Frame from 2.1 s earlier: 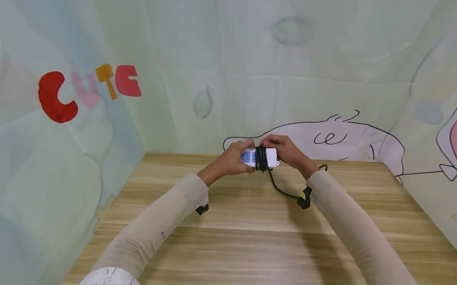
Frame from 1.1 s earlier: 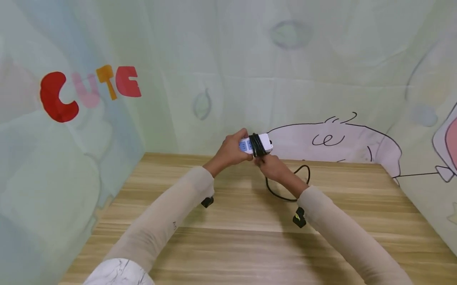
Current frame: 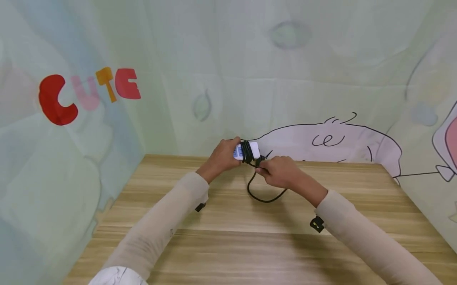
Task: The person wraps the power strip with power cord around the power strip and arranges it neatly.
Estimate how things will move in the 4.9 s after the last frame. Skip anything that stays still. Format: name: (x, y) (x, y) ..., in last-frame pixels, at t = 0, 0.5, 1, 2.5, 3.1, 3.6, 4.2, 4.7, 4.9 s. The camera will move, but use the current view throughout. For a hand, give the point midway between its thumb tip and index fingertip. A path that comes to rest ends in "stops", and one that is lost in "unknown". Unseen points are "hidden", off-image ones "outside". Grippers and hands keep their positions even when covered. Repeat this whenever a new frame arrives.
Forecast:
white power strip with black cord: (246, 150) (253, 159) (259, 163) (253, 146) (246, 149) (248, 166) (256, 173) (259, 170) (265, 165)
left hand: (231, 154) (238, 162) (245, 165) (240, 152) (233, 153) (234, 168) (243, 174) (245, 172) (251, 169)
right hand: (253, 172) (258, 157) (260, 150) (253, 161) (248, 170) (250, 168) (246, 161) (247, 154) (251, 149)

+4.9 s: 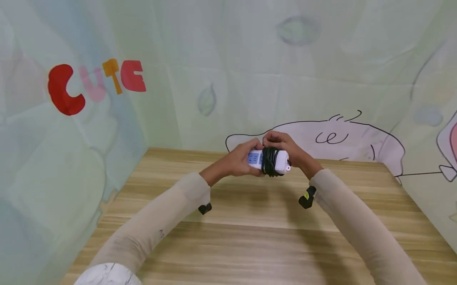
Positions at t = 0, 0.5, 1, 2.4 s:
white power strip with black cord: (268, 160) (265, 144) (262, 140) (258, 137)
left hand: (254, 164) (252, 151) (247, 146) (241, 141)
right hand: (254, 144) (251, 152) (248, 160) (245, 164)

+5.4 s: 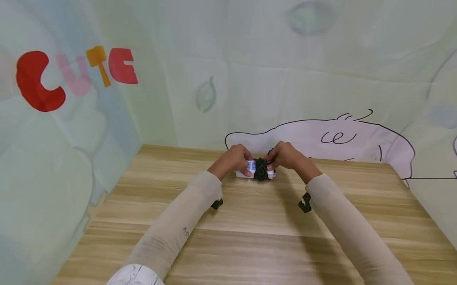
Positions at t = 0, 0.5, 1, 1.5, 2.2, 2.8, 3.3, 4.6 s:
right hand: (257, 164) (256, 162) (246, 157) (252, 157) (249, 155) (250, 156) (253, 154) (256, 158)

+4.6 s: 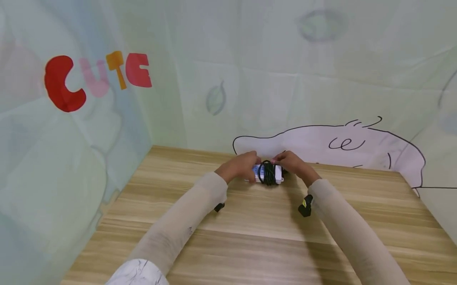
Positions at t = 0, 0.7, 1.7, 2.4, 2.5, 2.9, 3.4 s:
white power strip with black cord: (266, 173) (267, 172) (271, 163) (272, 166) (272, 165) (269, 162) (268, 161)
left hand: (249, 174) (250, 174) (254, 164) (256, 166) (256, 165) (255, 163) (253, 162)
right hand: (263, 161) (265, 161) (268, 150) (271, 152) (271, 152) (272, 156) (272, 156)

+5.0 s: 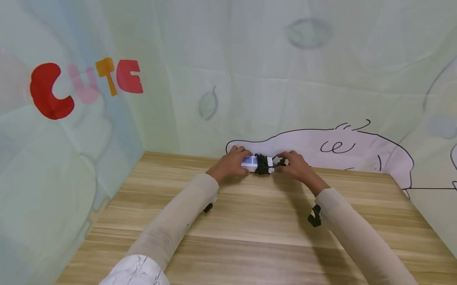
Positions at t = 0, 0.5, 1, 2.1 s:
right hand: (270, 161) (268, 177) (262, 166) (261, 166)

